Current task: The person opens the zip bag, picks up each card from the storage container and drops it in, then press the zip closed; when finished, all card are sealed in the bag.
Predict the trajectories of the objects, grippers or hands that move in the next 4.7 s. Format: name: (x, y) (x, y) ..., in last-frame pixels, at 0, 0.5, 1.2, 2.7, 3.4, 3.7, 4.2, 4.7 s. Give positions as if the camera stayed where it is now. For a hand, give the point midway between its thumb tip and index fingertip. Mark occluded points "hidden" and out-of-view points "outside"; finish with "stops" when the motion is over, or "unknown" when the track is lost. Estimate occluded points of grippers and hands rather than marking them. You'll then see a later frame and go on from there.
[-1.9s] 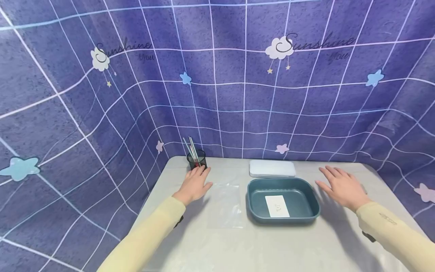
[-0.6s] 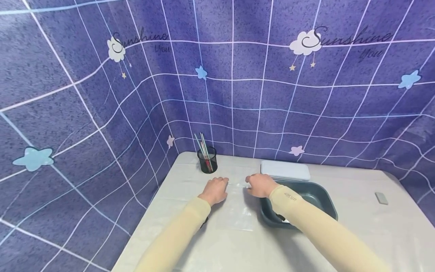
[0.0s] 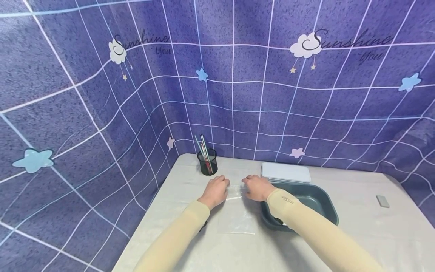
clear plastic zip bag: (237, 210) (235, 208) (242, 192) (248, 199) (247, 196) (247, 192) (250, 195) (252, 197)
left hand: (223, 188) (223, 186) (228, 174) (239, 188) (239, 187) (243, 191) (247, 197) (239, 198)
right hand: (240, 188) (242, 187) (248, 180) (247, 198) (243, 186) (242, 189) (248, 198) (255, 198)

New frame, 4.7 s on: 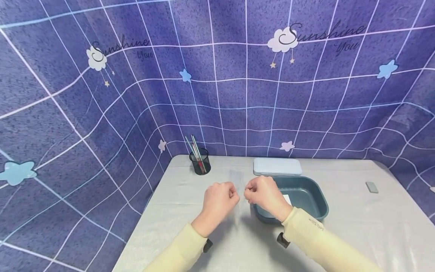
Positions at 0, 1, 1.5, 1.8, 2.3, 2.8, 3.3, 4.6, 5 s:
left hand: (229, 195) (216, 193) (222, 183) (226, 177) (218, 185) (212, 188) (212, 194) (226, 189) (226, 189)
right hand: (243, 194) (250, 189) (245, 188) (243, 189) (237, 187) (247, 186) (248, 190) (248, 193) (260, 188)

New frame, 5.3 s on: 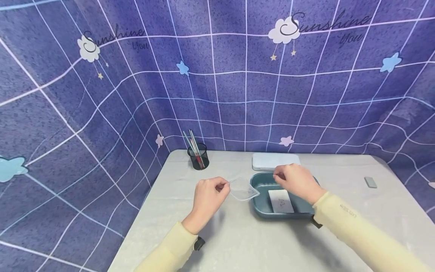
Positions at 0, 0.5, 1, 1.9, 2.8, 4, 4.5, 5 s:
white paper card: (281, 201) (281, 201) (280, 200) (281, 197) (289, 199) (282, 190) (256, 190) (248, 192)
right hand: (270, 177) (274, 189) (274, 197) (277, 193) (287, 193) (259, 189) (251, 191) (242, 191)

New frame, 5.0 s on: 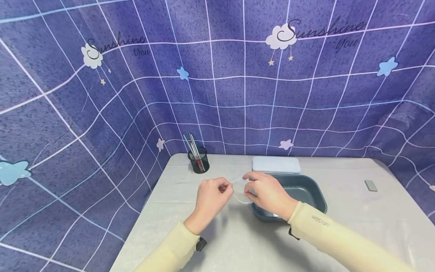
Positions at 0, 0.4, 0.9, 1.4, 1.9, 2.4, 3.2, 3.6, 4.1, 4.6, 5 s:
white paper card: (276, 202) (276, 202) (276, 202) (276, 202) (276, 202) (279, 204) (280, 201) (278, 199) (278, 203) (256, 182) hidden
right hand: (241, 194) (239, 194) (238, 194) (242, 191) (267, 183) (275, 198) (279, 194) (281, 191) (286, 200) (277, 182) (264, 185)

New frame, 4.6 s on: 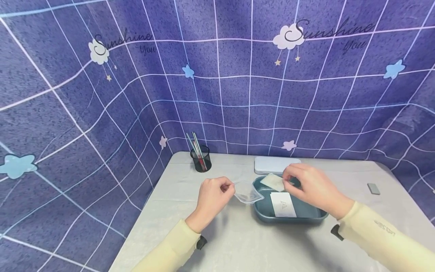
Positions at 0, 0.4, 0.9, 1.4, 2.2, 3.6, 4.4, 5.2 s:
white paper card: (273, 182) (261, 180) (249, 188) (244, 191) (241, 193) (245, 195) stops
right hand: (281, 183) (269, 185) (259, 193) (250, 193) (241, 195) (277, 187) (280, 200) (283, 196)

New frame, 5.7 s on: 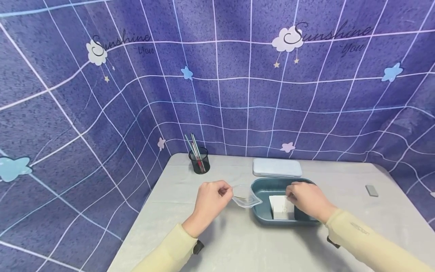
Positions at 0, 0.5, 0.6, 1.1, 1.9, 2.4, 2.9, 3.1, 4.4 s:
white paper card: (283, 206) (283, 207) (283, 207) (269, 185) (248, 192) (243, 194) (242, 195) stops
right hand: (283, 198) (285, 205) (284, 204) (276, 185) (256, 195) (247, 197) (241, 196) (241, 197) (261, 181)

